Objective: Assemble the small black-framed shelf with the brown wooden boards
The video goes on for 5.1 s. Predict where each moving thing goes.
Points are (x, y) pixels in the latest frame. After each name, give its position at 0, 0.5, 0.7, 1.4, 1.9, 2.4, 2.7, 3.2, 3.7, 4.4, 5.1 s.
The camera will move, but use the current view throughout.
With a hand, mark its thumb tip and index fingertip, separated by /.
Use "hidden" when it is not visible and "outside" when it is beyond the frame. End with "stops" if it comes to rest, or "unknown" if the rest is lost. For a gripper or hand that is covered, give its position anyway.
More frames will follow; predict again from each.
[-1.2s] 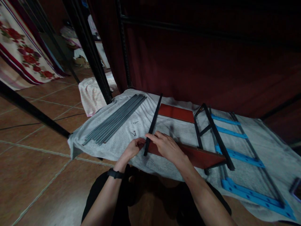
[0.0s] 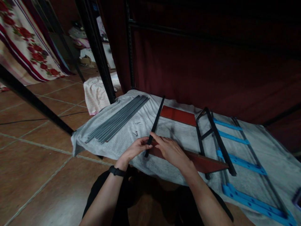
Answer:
black-framed shelf with brown boards: (183, 142) (183, 141) (184, 141) (182, 144) (182, 142) (181, 143) (177, 142) (172, 142) (175, 143) (180, 140) (181, 140)
small dark screw: (136, 134) (136, 134) (136, 134) (136, 134) (135, 134) (134, 135) (137, 139) (142, 139) (145, 138) stops
left hand: (154, 148)/(155, 144) (153, 147)/(154, 143) (153, 147)/(154, 144) (128, 133)/(130, 131) (135, 138)/(136, 136) (135, 132)/(133, 135) (138, 136)/(138, 138) (144, 138)/(145, 140) (148, 139)/(148, 139) (148, 139)/(149, 137) (147, 139)/(148, 135)
right hand: (158, 147)/(150, 134) (158, 146)/(151, 133) (157, 145)/(150, 135) (158, 144)/(147, 137) (158, 145)/(147, 137) (157, 145)/(147, 137) (157, 144)/(147, 138) (156, 145)/(148, 137) (156, 144)/(152, 141) stops

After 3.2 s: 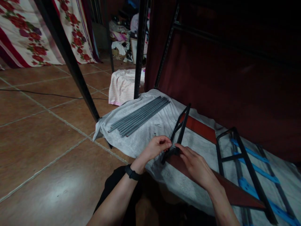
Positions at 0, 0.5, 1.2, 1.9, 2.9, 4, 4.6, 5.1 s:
black-framed shelf with brown boards: (205, 159) (207, 160) (214, 160) stops
right hand: (184, 156)/(176, 144) (183, 155)/(179, 150) stops

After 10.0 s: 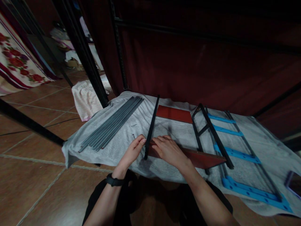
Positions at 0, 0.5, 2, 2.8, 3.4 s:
black-framed shelf with brown boards: (181, 140) (180, 140) (179, 137) (176, 132) (176, 132)
left hand: (146, 140)/(144, 145) (146, 139)/(143, 145) (142, 136)/(141, 140) (127, 151)/(123, 144) (217, 161)/(224, 150)
right hand: (154, 147)/(152, 144) (154, 147)/(152, 144) (161, 149)/(157, 138) (253, 181)/(245, 177) (214, 170)/(208, 166)

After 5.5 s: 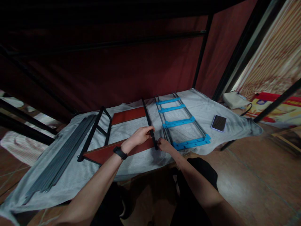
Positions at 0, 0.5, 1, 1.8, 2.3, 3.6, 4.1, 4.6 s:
left hand: (150, 137)/(155, 134) (150, 137)/(155, 134) (150, 138)/(154, 135) (150, 138)/(155, 134) (150, 138)/(155, 134) (151, 138)/(156, 134) (151, 140)/(156, 127) (149, 138)/(153, 127)
right hand: (159, 145)/(157, 145) (159, 145)/(157, 144) (159, 145)/(157, 144) (159, 145)/(157, 143) (159, 145)/(157, 143) (159, 145)/(157, 145) (159, 145)/(157, 144) (158, 142)/(153, 136)

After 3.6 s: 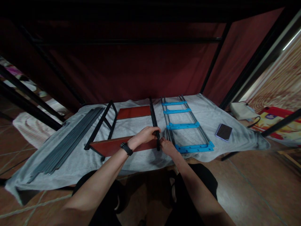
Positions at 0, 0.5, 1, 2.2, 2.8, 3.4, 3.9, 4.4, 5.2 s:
small dark screw: hidden hidden hidden (90, 146) (137, 153) (167, 131) (162, 131) (161, 133) (160, 133)
left hand: (156, 137)/(161, 134) (156, 138)/(162, 127) (153, 137)/(158, 127) (88, 142)/(88, 145) (134, 158)/(134, 161) (153, 136)/(155, 129) (154, 136)/(158, 129) (154, 135)/(157, 133) (153, 136)/(156, 134)
right hand: (161, 145)/(160, 144) (161, 145)/(160, 144) (161, 142)/(157, 135) (166, 133)/(166, 129) (144, 151)/(138, 148) (169, 128)/(168, 129) (163, 131)/(161, 132) (162, 131)/(160, 133) (163, 129)/(161, 138)

